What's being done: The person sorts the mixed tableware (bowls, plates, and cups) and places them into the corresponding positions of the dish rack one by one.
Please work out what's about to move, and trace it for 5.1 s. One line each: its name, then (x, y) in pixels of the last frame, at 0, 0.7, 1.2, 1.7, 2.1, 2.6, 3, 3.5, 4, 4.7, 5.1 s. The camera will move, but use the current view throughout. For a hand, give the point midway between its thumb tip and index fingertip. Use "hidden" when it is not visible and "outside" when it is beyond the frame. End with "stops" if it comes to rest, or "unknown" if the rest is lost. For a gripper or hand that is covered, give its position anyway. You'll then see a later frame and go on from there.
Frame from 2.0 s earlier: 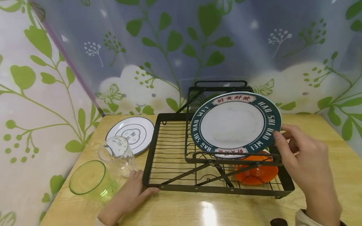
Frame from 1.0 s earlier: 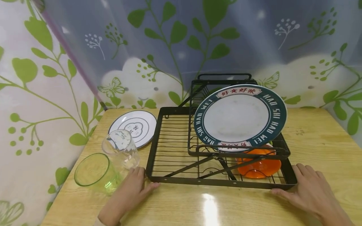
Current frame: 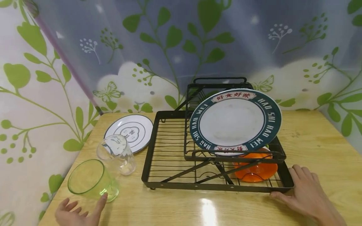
green translucent cup: (94, 181) (94, 182) (95, 181) (103, 181) (114, 177) (117, 173) (119, 166) (128, 156) (136, 147) (149, 141) (155, 141)
left hand: (93, 192) (109, 181) (109, 177) (121, 177) (129, 174) (132, 172) (132, 166) (142, 158) (147, 152) (159, 147) (163, 143)

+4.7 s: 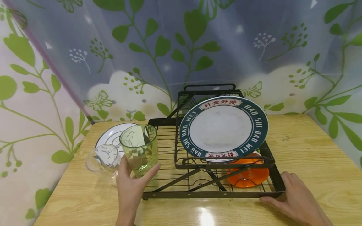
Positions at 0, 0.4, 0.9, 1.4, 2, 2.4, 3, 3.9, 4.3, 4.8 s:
green translucent cup: (140, 149) (146, 148) (150, 147) (149, 142) (155, 143) (151, 150) (155, 146) (160, 140) stops
left hand: (150, 154) (155, 151) (151, 148) (147, 147) (151, 144) (150, 142) (156, 136) (158, 137) (149, 148) (117, 151)

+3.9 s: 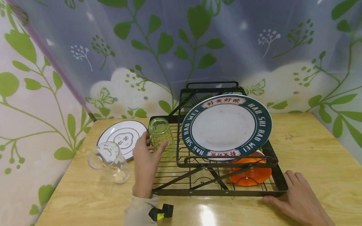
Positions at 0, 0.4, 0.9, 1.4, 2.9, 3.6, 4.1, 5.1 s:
clear glass cup: (110, 162) (110, 162) (110, 162) (108, 161) (106, 153) (112, 154) (114, 155) (126, 154)
left hand: (159, 135) (150, 146) (118, 149) (108, 155) (118, 156) (122, 157) (115, 159) (117, 160)

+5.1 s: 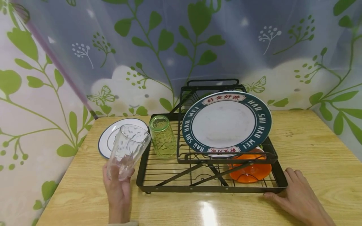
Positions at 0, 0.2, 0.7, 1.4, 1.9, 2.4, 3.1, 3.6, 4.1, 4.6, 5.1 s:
clear glass cup: (127, 151) (127, 151) (133, 155) (148, 162) (157, 162) stops
white plate with thin blue rim: (123, 138) (123, 138) (123, 138) (123, 138) (123, 138) (123, 138) (123, 138) (123, 138) (123, 139) (117, 138) (115, 135)
left hand: (118, 157) (118, 157) (122, 155) (146, 154) (157, 153) (157, 152) (120, 153) (125, 156) (124, 153) (117, 152) (115, 149)

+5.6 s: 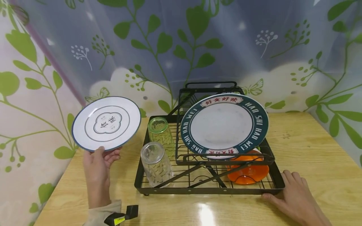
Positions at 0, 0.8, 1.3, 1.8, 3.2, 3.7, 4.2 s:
white plate with thin blue rim: (107, 123) (114, 112) (114, 98) (125, 95) (217, 107) (232, 122) (235, 132)
left hand: (104, 141) (112, 136) (120, 132) (129, 130) (173, 132) (182, 134) (186, 135)

